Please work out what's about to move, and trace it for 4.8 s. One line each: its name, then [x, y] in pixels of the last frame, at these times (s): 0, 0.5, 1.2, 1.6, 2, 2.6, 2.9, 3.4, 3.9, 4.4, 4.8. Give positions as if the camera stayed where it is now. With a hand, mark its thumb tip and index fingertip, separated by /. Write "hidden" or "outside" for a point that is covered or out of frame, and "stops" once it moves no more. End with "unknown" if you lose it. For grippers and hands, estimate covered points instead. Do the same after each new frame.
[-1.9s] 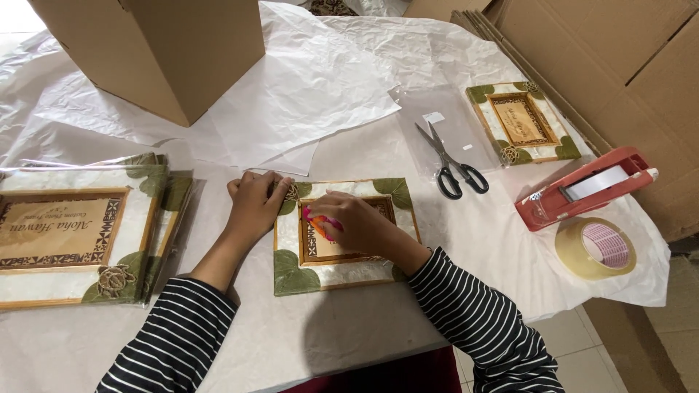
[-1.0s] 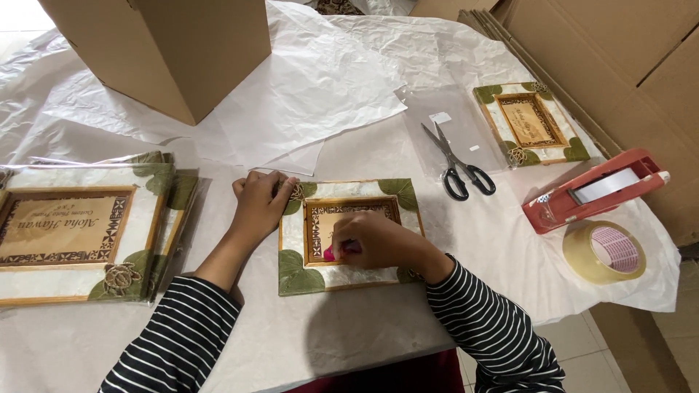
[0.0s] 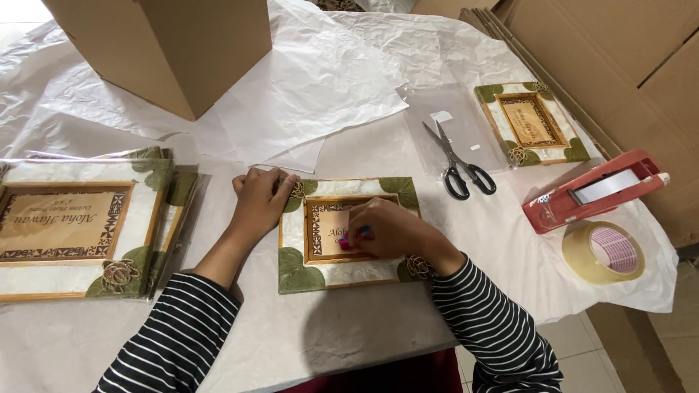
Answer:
pink and orange cloth: [352, 239] [358, 243] [362, 210] [366, 243] [381, 245] [375, 200] [385, 224] [386, 238] [368, 205] [318, 216] [327, 247]
right hand: [360, 246]/[354, 248] [366, 248]/[359, 251] [367, 214]/[364, 216] [371, 246]/[367, 253] [390, 249]/[383, 252] [379, 206]/[378, 205] [389, 223]/[384, 226] [394, 243]/[387, 247] [365, 205]/[364, 209] [329, 214]/[315, 211] [334, 245]/[314, 244]

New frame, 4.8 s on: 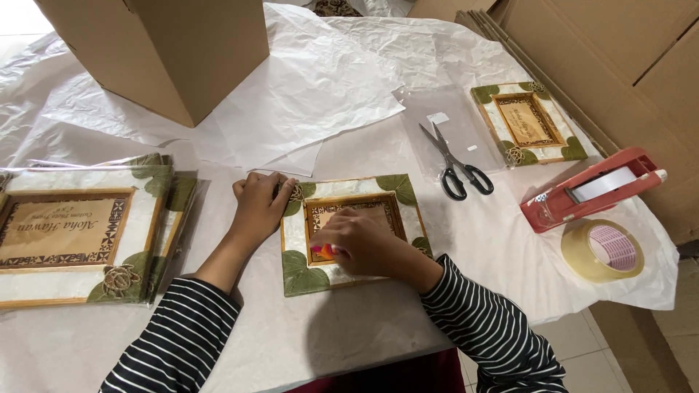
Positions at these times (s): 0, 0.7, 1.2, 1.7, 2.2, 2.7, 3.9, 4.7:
pink and orange cloth: [325, 250] [376, 244] [381, 219] [372, 206] [331, 212] [329, 214] [327, 251] [321, 236]
right hand: [332, 247]/[313, 247] [388, 250]/[378, 243] [391, 216]/[375, 204] [374, 205]/[367, 195] [334, 211]/[324, 199] [328, 211]/[315, 201] [326, 255]/[318, 244] [332, 250]/[319, 253]

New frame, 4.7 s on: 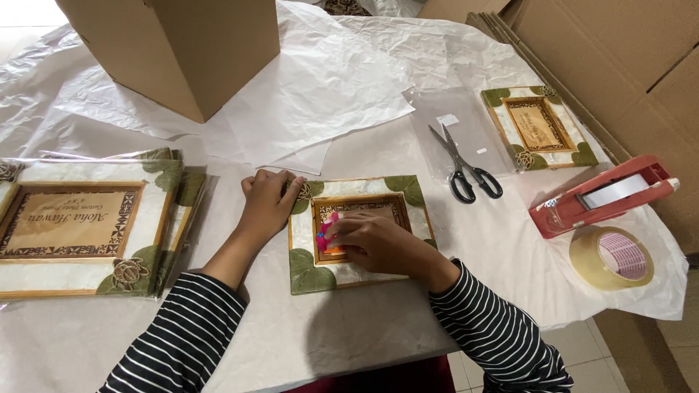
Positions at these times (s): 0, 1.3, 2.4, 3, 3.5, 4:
pink and orange cloth: [329, 235] [360, 208] [338, 239] [344, 237] [344, 229] [348, 203]
right hand: [339, 250]/[326, 252] [363, 218]/[364, 215] [348, 247]/[340, 244] [342, 247]/[338, 239] [346, 233]/[342, 229] [355, 207]/[346, 207]

